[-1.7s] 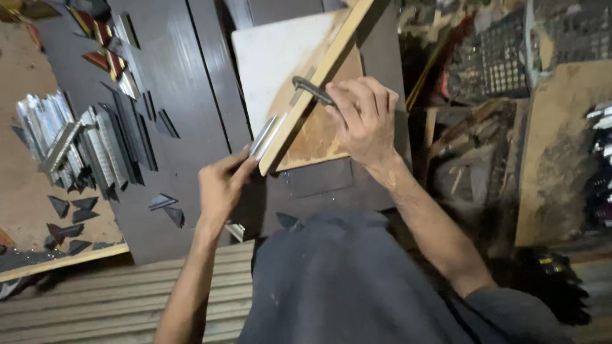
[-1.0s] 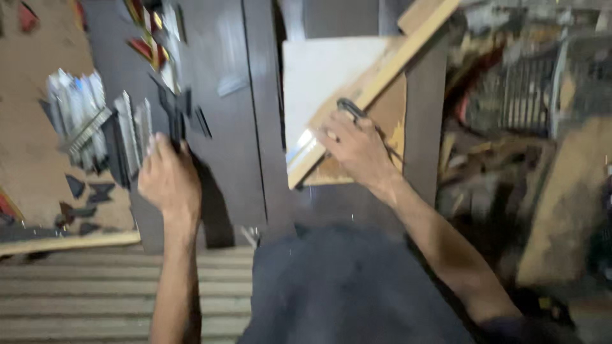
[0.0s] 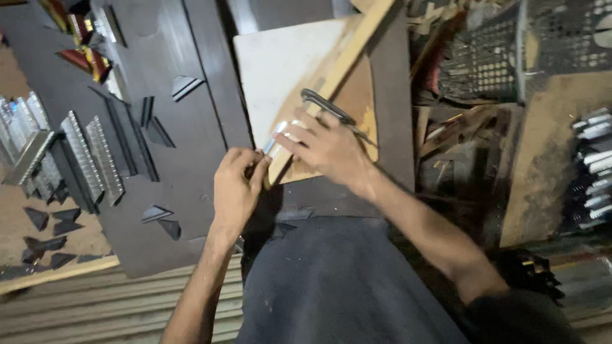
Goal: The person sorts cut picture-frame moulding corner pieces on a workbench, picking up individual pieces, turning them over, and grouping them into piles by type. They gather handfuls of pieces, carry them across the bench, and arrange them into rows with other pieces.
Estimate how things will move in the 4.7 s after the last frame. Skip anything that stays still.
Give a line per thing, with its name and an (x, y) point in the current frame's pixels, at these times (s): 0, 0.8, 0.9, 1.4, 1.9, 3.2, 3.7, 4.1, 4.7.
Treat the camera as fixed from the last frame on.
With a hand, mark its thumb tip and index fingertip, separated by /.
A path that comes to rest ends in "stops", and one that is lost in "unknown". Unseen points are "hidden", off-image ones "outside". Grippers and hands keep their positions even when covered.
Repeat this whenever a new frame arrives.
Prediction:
wooden mitre sled with clamped fence: (308, 99) (308, 99) (308, 99) (308, 99) (308, 99) (308, 99) (298, 29) (309, 97) (309, 97)
silver moulding strip: (275, 140) (273, 168) (272, 204) (292, 227) stops
silver moulding strip: (82, 153) (82, 153) (82, 153) (64, 142) (277, 139) (286, 218) stops
silver moulding strip: (104, 160) (104, 160) (104, 160) (104, 160) (104, 160) (276, 138) (255, 86) (270, 169) (281, 208)
black-backed moulding strip: (119, 132) (119, 132) (119, 132) (119, 132) (119, 132) (119, 132) (119, 132) (52, 135) (271, 138)
left hand: (265, 161)/(260, 157) (149, 144)/(116, 138) (142, 146)/(100, 140) (73, 160)/(67, 159) (267, 156)/(260, 152) (262, 156)/(255, 148) (133, 143)/(104, 142) (95, 157)/(66, 158) (261, 164)/(254, 154)
right hand: (299, 155)/(285, 135) (290, 157)/(285, 154) (292, 185)/(287, 184) (300, 188)/(299, 179) (299, 167)/(293, 157) (300, 162)/(293, 154) (280, 78)/(261, 58) (283, 164)/(282, 158) (306, 158)/(301, 147)

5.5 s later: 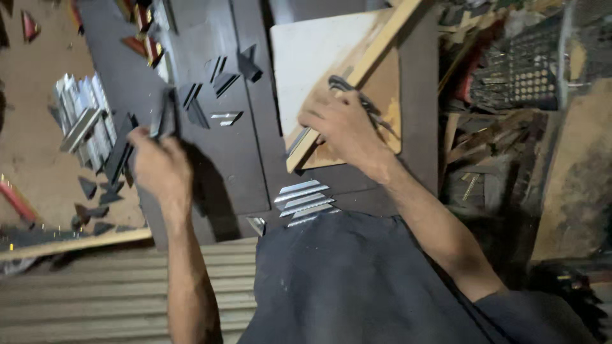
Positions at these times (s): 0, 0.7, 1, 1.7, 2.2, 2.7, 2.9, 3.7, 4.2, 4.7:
wooden mitre sled with clamped fence: (336, 88) (335, 88) (336, 86) (338, 92) (337, 92) (332, 21) (334, 44) (337, 85) (332, 46) (341, 95)
black-backed moulding strip: (298, 141) (303, 181) (303, 181) (303, 181) (303, 181) (303, 181) (303, 181) hidden hidden hidden
black-backed moulding strip: (161, 115) (289, 143) (299, 132) (299, 137) (311, 178) (298, 188) (298, 188) hidden hidden hidden
black-backed moulding strip: (121, 150) (121, 150) (121, 150) (94, 146) (287, 145) (289, 60) (296, 102) (294, 176) (303, 177) hidden
silver moulding strip: (81, 129) (81, 129) (81, 129) (81, 129) (81, 129) (81, 129) (63, 115) (254, 140) (287, 106) (302, 141)
left hand: (165, 136)/(148, 133) (274, 158)/(265, 146) (280, 155)/(274, 148) (111, 155)/(88, 151) (270, 160)/(266, 151) (214, 131)/(211, 122) (84, 131)/(69, 111) (234, 164)/(222, 150) (250, 135)/(244, 137) (96, 91)/(55, 95)
right hand: (322, 136)/(306, 124) (324, 154)/(324, 144) (321, 123)/(306, 113) (329, 133)/(306, 114) (322, 176)/(320, 175) (316, 49)/(300, 49) (323, 80)/(305, 72) (316, 188)/(314, 185) (313, 81)/(298, 76) (328, 136)/(307, 126)

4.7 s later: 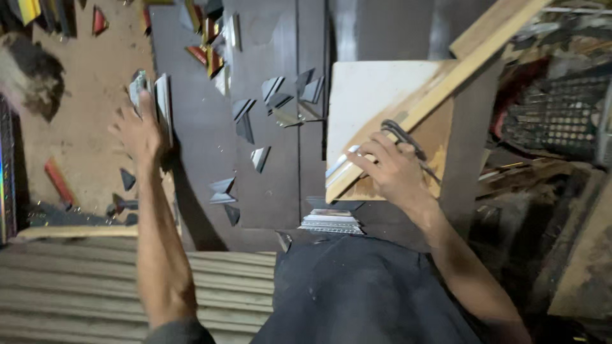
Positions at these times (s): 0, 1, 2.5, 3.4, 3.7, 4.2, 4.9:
wooden mitre sled with clamped fence: (390, 129) (395, 132) (385, 123) (389, 61) (387, 123) stops
silver moulding strip: (341, 166) (339, 234) hidden hidden hidden hidden hidden
silver moulding strip: hidden (311, 190) (343, 170) (333, 204) (333, 204) hidden hidden
silver moulding strip: hidden (188, 123) (188, 119) (332, 99) (342, 159) (329, 230) (336, 227)
silver moulding strip: hidden hidden hidden (190, 119) (190, 119) (218, 147) (341, 162)
left hand: (148, 88)/(109, 87) (281, 177)/(290, 167) (183, 139)/(175, 136) (268, 151)/(261, 150) (198, 140)/(175, 134) (221, 162)/(193, 161) (324, 178)/(315, 177)
right hand: (368, 165)/(350, 153) (345, 215)/(343, 203) (363, 163)/(348, 153) (361, 105)/(350, 84) (356, 156)/(344, 134) (342, 219)/(343, 212) (362, 178)/(355, 163)

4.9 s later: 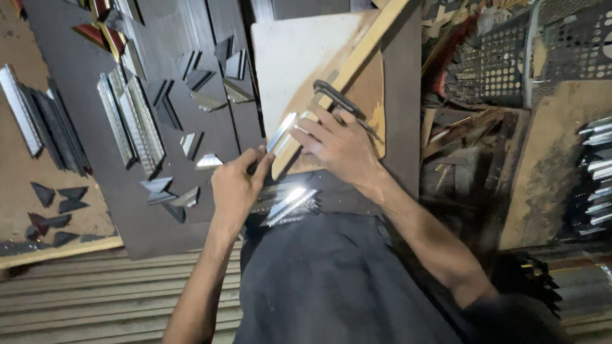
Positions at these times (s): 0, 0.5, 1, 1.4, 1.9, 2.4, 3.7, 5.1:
wooden mitre sled with clamped fence: (319, 91) (317, 54) (319, 79) (319, 79) (317, 64) (321, 88) (315, 17) (315, 51)
silver moulding strip: (281, 134) (276, 104) (286, 137) (280, 182) (277, 177) (277, 177) hidden hidden
silver moulding strip: (116, 119) (116, 119) (102, 114) (252, 138) (275, 115) (281, 132) (278, 173) hidden
silver moulding strip: hidden hidden hidden (124, 113) (124, 113) (127, 102) (267, 40) (281, 175)
silver moulding strip: hidden hidden hidden hidden hidden hidden (121, 110) (267, 114)
left hand: (270, 155)/(261, 156) (124, 136)/(107, 132) (100, 146)/(93, 138) (230, 166)/(224, 154) (253, 150)/(250, 139) (129, 128)/(117, 127) (173, 127)/(163, 126) (241, 144)/(233, 138)
right hand: (308, 148)/(297, 133) (295, 93)/(277, 78) (308, 124)/(299, 119) (298, 179)/(296, 165) (299, 94)/(284, 90) (309, 131)/(286, 114) (297, 34)/(281, 28) (301, 89)/(277, 72)

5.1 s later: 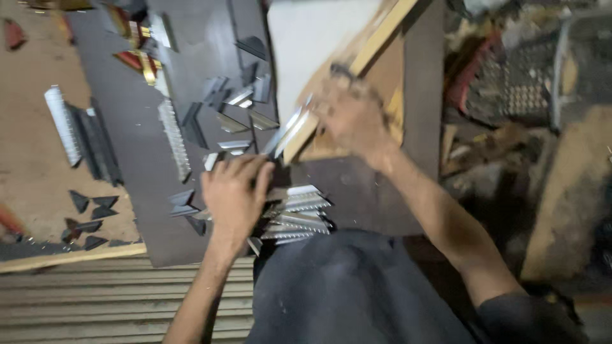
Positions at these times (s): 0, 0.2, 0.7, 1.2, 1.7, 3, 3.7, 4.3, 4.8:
wooden mitre sled with clamped fence: (337, 76) (338, 42) (339, 108) (339, 108) (335, 54) (339, 115) stops
silver moulding strip: (287, 132) (293, 68) (295, 167) (299, 190) (299, 190) hidden hidden hidden hidden
silver moulding strip: (174, 140) (174, 140) (151, 139) (305, 157) (288, 110) (297, 157) (301, 164) (306, 166) (311, 164)
handful of moulding offcuts: hidden hidden hidden (235, 109) (235, 109) (235, 109) (235, 109) (236, 99) (125, 25)
left hand: (262, 163)/(254, 157) (180, 145)/(160, 138) (152, 145)/(143, 141) (288, 163)/(281, 161) (133, 134)/(79, 116) (115, 125)/(72, 125) (119, 115)/(96, 95) (237, 119)/(233, 107) (117, 30)/(111, 13)
right hand: (321, 111)/(299, 95) (311, 63)/(298, 51) (315, 169)/(313, 167) (322, 173)/(318, 156) (318, 91)/(303, 84) (328, 154)/(309, 142) (321, 152)/(308, 140) (331, 149)/(315, 144) (315, 158)/(317, 156)

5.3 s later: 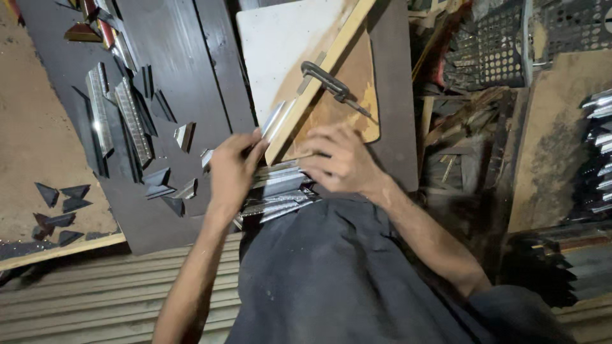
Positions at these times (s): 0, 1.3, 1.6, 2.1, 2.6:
wooden mitre sled with clamped fence: (308, 76) (308, 76) (308, 76) (298, 9) (308, 62)
silver moulding strip: (274, 120) (276, 191) (270, 191) stops
silver moulding strip: (134, 119) (189, 124) (269, 118) (252, 38) (268, 138)
black-backed moulding strip: hidden (125, 134) (125, 134) (125, 134) (94, 111)
left hand: (262, 140)/(256, 132) (199, 159)/(183, 155) (252, 142)/(246, 134) (167, 114)/(139, 103) (110, 127)/(103, 126)
right hand: (301, 165)/(299, 161) (292, 185)/(289, 167) (308, 140)/(302, 132) (278, 26)/(257, 22) (284, 133)/(288, 128)

